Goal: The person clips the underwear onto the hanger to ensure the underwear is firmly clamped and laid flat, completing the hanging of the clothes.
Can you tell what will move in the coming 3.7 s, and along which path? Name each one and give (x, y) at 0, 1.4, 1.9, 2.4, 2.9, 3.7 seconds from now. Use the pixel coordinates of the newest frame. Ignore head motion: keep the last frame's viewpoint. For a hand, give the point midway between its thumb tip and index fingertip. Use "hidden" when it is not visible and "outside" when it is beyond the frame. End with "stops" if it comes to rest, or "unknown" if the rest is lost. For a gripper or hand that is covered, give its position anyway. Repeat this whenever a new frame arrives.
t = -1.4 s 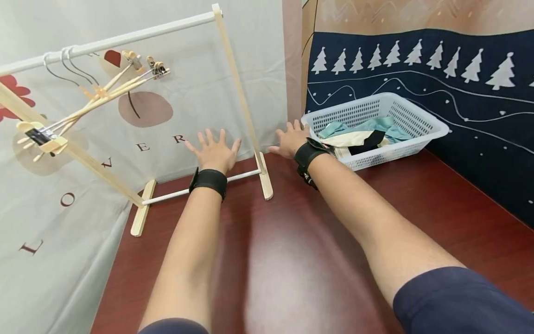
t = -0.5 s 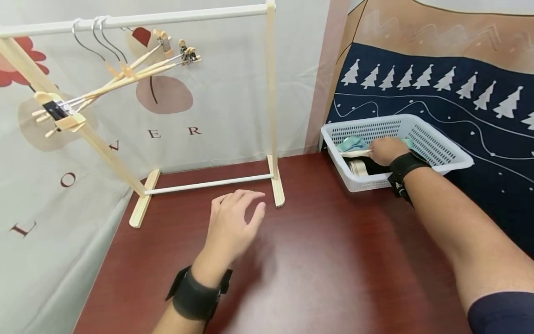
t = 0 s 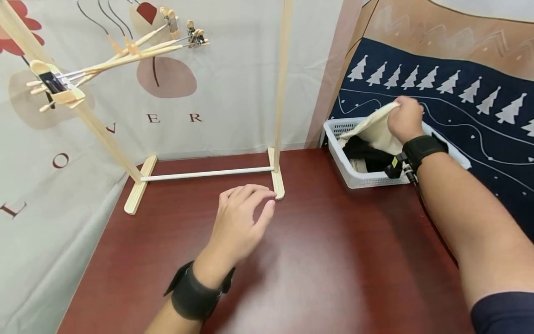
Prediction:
cream boxer briefs: (377, 128) (290, 215) (286, 242) (279, 231) (275, 213) (287, 189)
left hand: (275, 201) (262, 189) (262, 184) (275, 181) (250, 158) (223, 137)
right hand: (400, 107) (284, 144) (283, 217) (267, 219) (291, 213) (332, 170)

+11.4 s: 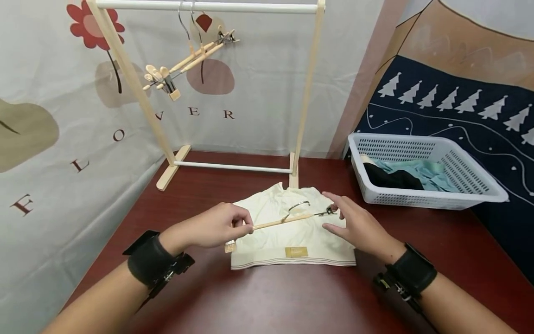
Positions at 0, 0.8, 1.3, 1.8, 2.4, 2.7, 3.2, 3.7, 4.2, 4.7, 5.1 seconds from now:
cream boxer briefs: (290, 227) (290, 227) (290, 227) (290, 227) (290, 227) (290, 227) (290, 227) (293, 210) (293, 209) (295, 206) (295, 205)
wooden clip hanger: (285, 221) (298, 241) (304, 261) (306, 269) (304, 265) (301, 266) (300, 270) (300, 271) stops
left hand: (251, 234) (259, 249) (263, 268) (272, 284) (263, 279) (265, 279) (322, 238) (356, 257) (353, 250) (352, 242) (352, 243)
right hand: (327, 214) (345, 246) (353, 255) (353, 245) (359, 260) (359, 264) (359, 269) (360, 272) (361, 276) (360, 275) (358, 271)

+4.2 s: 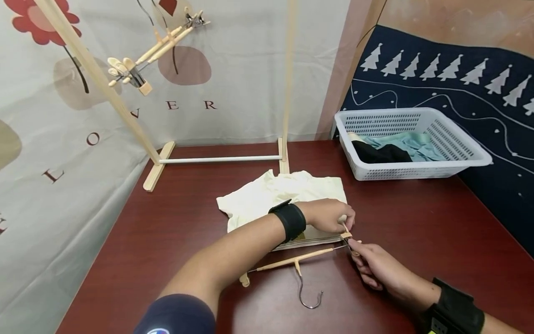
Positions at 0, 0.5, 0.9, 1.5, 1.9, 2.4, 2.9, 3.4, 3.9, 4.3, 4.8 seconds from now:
cream boxer briefs: (285, 199) (287, 196) (287, 195) (288, 193) (287, 194) (287, 207) stops
wooden clip hanger: (295, 260) (295, 260) (294, 258) (294, 258) (294, 257) (296, 258) (296, 257) (301, 256) (301, 256) (301, 253) (302, 246)
left hand: (348, 232) (347, 224) (347, 225) (348, 226) (352, 228) (344, 215) (263, 228) (235, 256) (236, 258) (234, 255) (233, 252)
right hand: (359, 256) (357, 256) (356, 252) (354, 251) (354, 253) (352, 254) (335, 248) (255, 267) (249, 268) (248, 266) (245, 257)

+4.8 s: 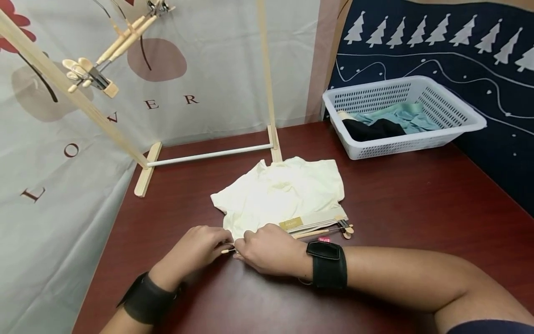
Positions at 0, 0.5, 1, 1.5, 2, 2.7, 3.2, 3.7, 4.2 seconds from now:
cream boxer briefs: (281, 199) (281, 198) (282, 198) (281, 200) (281, 200) (200, 199) (78, 123) (90, 115) (101, 108)
wooden clip hanger: (300, 236) (302, 235) (304, 235) (296, 241) (296, 237) (168, 178) (39, 55) (46, 48) (53, 41)
left hand: (231, 250) (231, 249) (234, 253) (262, 252) (255, 246) (135, 207) (14, 102) unknown
right hand: (242, 255) (244, 251) (248, 256) (271, 92) (262, 74) (265, 78) (263, 80) stops

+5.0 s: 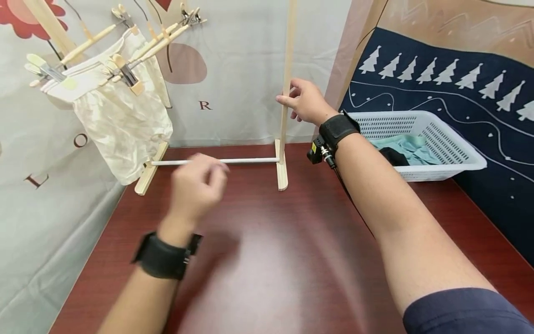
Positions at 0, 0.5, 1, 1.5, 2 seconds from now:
black boxer briefs with pale waistband: (393, 157) (379, 157) (365, 157) (364, 153) (368, 116)
left hand: (220, 168) (290, 220) (285, 220) (282, 220) (281, 220)
right hand: (282, 96) (313, 94) (357, 150) (370, 139) (394, 94)

